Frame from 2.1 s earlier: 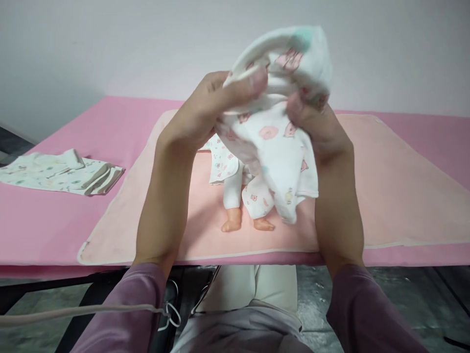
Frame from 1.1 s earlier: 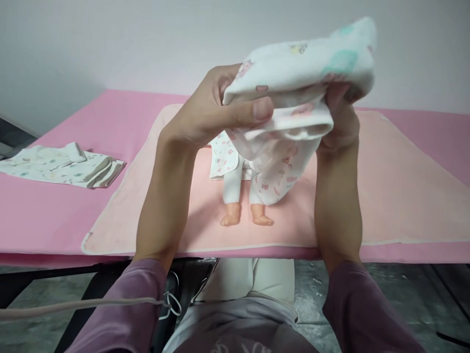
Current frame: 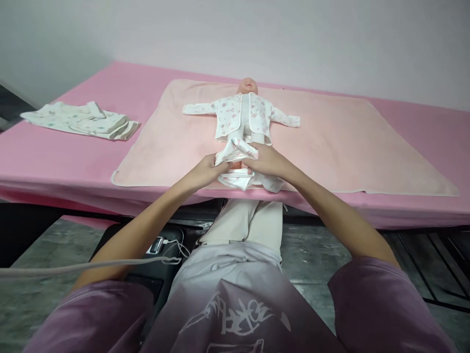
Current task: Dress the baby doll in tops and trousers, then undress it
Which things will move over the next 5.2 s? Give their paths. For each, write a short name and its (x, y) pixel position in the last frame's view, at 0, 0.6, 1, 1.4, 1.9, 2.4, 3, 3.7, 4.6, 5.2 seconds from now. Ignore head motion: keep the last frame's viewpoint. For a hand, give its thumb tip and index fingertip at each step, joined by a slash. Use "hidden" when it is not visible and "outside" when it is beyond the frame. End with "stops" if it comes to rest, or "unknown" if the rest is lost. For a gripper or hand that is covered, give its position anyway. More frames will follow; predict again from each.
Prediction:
white pink-print baby trousers: (244, 165) (246, 159) (255, 159) (251, 156) (242, 161) (248, 161) (247, 156) (247, 155) (246, 150) (258, 168)
left hand: (236, 165)/(233, 164) (224, 152)/(228, 148) (255, 147)/(253, 144) (247, 144)/(249, 147) (248, 141)/(246, 139) (248, 148)/(250, 153) (246, 143)/(253, 146) (243, 149)/(242, 157) (241, 153)/(245, 156) (255, 164)/(253, 157)
right hand: (243, 163)/(243, 157) (243, 152)/(244, 151) (255, 145)/(259, 141) (261, 130)/(262, 142) (250, 151)/(248, 151) (253, 138)/(243, 142) (252, 140)/(243, 146) (256, 138)/(245, 141) (256, 158)/(246, 147) (261, 174)/(265, 171)

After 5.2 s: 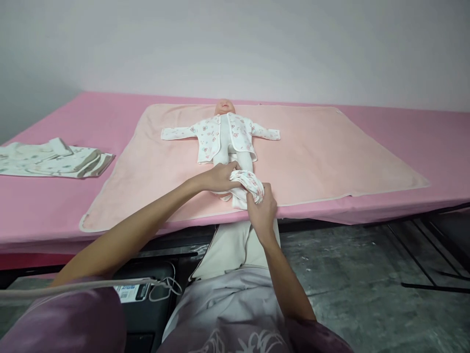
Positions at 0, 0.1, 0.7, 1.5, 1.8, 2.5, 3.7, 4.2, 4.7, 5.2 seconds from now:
white pink-print baby trousers: (246, 186) (248, 187) (247, 182) (233, 178) (233, 178) (233, 181) (240, 180) (236, 176) (236, 177) (231, 177)
left hand: (242, 184)/(240, 176) (242, 184)/(241, 174) (247, 181)/(250, 168) (225, 152)/(214, 149) (191, 135)/(189, 144) (228, 169)/(228, 173) (233, 179)/(233, 174) (237, 163)/(240, 167) (240, 150)/(236, 154) (226, 159)/(217, 162)
right hand: (250, 193)/(253, 189) (255, 192)/(258, 188) (251, 185)/(250, 177) (236, 149)/(243, 146) (257, 133)/(261, 140) (234, 159)/(242, 170) (233, 150)/(235, 157) (230, 150)/(236, 148) (233, 145)/(234, 149) (238, 152)/(245, 156)

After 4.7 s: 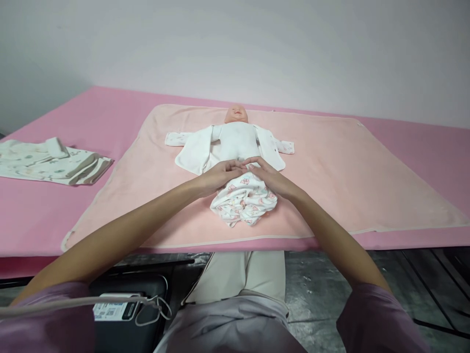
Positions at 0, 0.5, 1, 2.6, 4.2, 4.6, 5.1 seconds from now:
white pink-print baby trousers: (244, 198) (239, 197) (239, 189) (239, 171) (235, 168) stops
left hand: (252, 172)/(247, 172) (236, 180)/(224, 180) (222, 164)/(212, 167) (225, 129)/(223, 140) (230, 124)/(222, 127) (209, 219)/(201, 208) (210, 210)/(203, 213)
right hand: (245, 166)/(245, 167) (250, 175)/(257, 177) (251, 167)/(261, 173) (249, 130)/(253, 143) unknown

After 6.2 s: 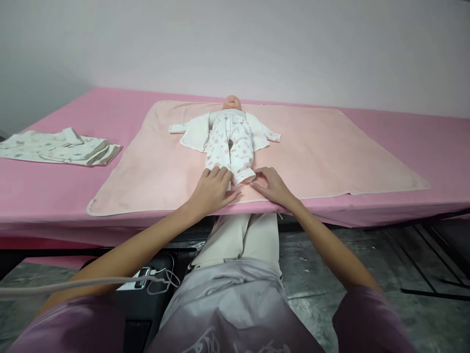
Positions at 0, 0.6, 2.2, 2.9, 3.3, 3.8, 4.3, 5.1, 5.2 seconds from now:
white pink-print baby trousers: (231, 147) (230, 148) (227, 161) stops
left hand: (237, 191)/(228, 185) (224, 198)/(230, 176) (188, 134)/(183, 138) (204, 150)/(197, 150) (216, 128)/(211, 129) (226, 129)/(217, 130) (229, 127)/(223, 131) stops
right hand: (252, 183)/(255, 176) (248, 192)/(239, 180) (264, 141)/(268, 143) (251, 143)/(258, 149) (242, 128)/(247, 133) (234, 121)/(242, 123) (230, 126)/(232, 124) (228, 129)/(232, 125) (227, 129)/(232, 126)

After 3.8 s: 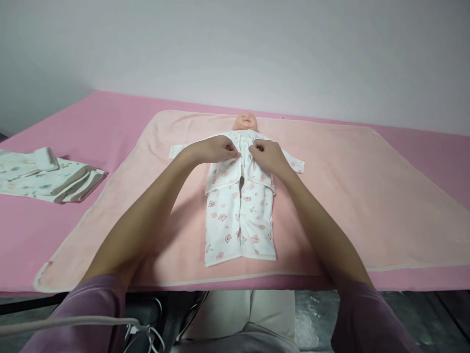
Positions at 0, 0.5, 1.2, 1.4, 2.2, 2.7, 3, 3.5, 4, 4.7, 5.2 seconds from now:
left hand: (240, 160)/(229, 161) (245, 158)/(236, 161) (242, 157)/(238, 162) (243, 157)/(237, 162) (242, 144)/(235, 148) (244, 141)/(235, 145) (245, 145)/(236, 148) (245, 143)/(241, 147) (246, 143)/(239, 147) (248, 144)/(241, 149) (245, 144)/(237, 147)
right hand: (252, 150)/(262, 155) (247, 159)/(249, 155) (244, 160)/(249, 155) (242, 160)/(249, 156) (250, 148)/(248, 140) (248, 141)/(250, 141) (248, 142)/(250, 141) (245, 144)/(248, 143) (244, 145)/(250, 141) (242, 144)/(251, 137) (245, 141)/(246, 141)

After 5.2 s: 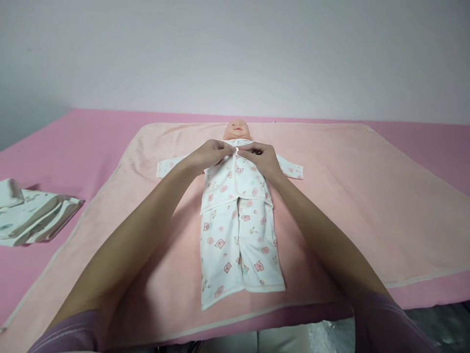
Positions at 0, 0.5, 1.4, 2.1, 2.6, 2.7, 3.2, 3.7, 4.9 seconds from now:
baby doll: (237, 183) (237, 183) (237, 183) (237, 183) (237, 183) (237, 183) (237, 183) (237, 183) (244, 205)
right hand: (237, 152)/(239, 151) (235, 153)/(239, 152) (232, 136)/(240, 137) (235, 144)/(241, 139) (237, 138)/(244, 137) (236, 140)/(242, 140) (235, 143)/(241, 142) (250, 145)/(252, 140) (257, 240)/(254, 229)

